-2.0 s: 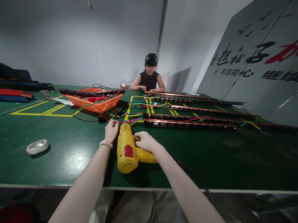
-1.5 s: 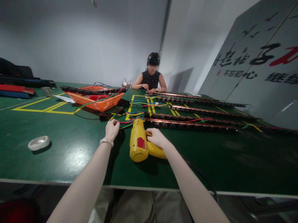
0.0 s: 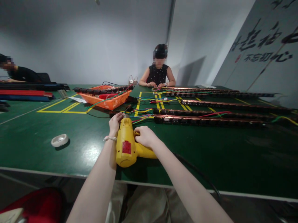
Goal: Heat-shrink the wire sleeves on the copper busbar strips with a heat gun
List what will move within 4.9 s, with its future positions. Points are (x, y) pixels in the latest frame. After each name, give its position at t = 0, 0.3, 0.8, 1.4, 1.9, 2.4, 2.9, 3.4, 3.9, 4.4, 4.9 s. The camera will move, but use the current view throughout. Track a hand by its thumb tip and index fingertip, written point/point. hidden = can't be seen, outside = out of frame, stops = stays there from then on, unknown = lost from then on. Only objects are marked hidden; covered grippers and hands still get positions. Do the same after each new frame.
yellow heat gun: (128, 144) (137, 140) (152, 135) (131, 143) (142, 139) (152, 135) (139, 144) (131, 143) (148, 137) (147, 139) (128, 143)
left hand: (118, 114)/(121, 113) (124, 116)/(122, 114) (123, 115)/(124, 115) (117, 116)/(124, 115) (117, 116)/(123, 116) (123, 115)/(124, 115) (124, 116)/(124, 117) (123, 116)/(123, 116) (124, 116)/(124, 115) (124, 115)/(124, 116) (121, 115)/(124, 117)
right hand: (132, 137)/(135, 136) (141, 134)/(143, 134) (154, 132)/(157, 131) (136, 138)/(140, 138) unknown

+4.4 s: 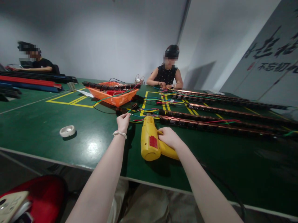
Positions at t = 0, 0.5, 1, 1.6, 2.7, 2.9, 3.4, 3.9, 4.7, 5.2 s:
yellow heat gun: (152, 139) (132, 141) (150, 137) (160, 136) (131, 139) (138, 139) (155, 135) (147, 139) (141, 138) (157, 136)
bunch of colored busbar wires: (140, 120) (144, 119) (138, 120) (142, 119) (144, 118) (145, 118) (141, 120) (137, 119) (146, 118) (141, 120)
right hand: (154, 135)/(158, 137) (138, 136)/(142, 136) (153, 134)/(157, 136) (162, 134)/(165, 135) (139, 135)/(141, 135) (143, 135)/(146, 135) (158, 134)/(160, 134) (150, 136)/(153, 136) (145, 135)/(148, 136) (160, 134)/(163, 135)

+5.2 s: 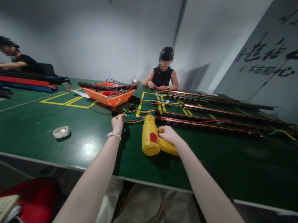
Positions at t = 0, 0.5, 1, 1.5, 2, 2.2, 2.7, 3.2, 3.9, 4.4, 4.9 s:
yellow heat gun: (152, 136) (140, 139) (132, 141) (143, 139) (153, 137) (145, 140) (129, 144) (143, 139) (145, 142) (132, 144) (148, 138)
right hand: (155, 134)/(158, 135) (144, 135)/(147, 136) (138, 137)/(141, 137) (147, 136)/(150, 137) (156, 135)/(158, 135) (149, 137)/(152, 137) (135, 140)/(138, 139) (148, 137)/(150, 137) (149, 138)/(151, 138) (137, 139)/(140, 139) (151, 135)/(153, 135)

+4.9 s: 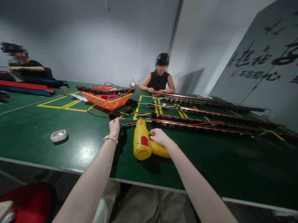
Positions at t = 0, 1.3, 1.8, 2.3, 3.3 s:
yellow heat gun: (144, 140) (127, 144) (135, 143) (150, 142) (147, 149)
bunch of colored busbar wires: (132, 123) (137, 122) (140, 121) (135, 123) (141, 121)
left hand: (120, 118)/(123, 119) (119, 118)/(122, 119) (120, 119)/(123, 119) (120, 119)/(123, 119) (132, 123)/(132, 123)
right hand: (147, 137)/(149, 137) (133, 139)/(136, 139) (140, 139)/(142, 139) (153, 139)/(155, 139) (153, 145)/(156, 145)

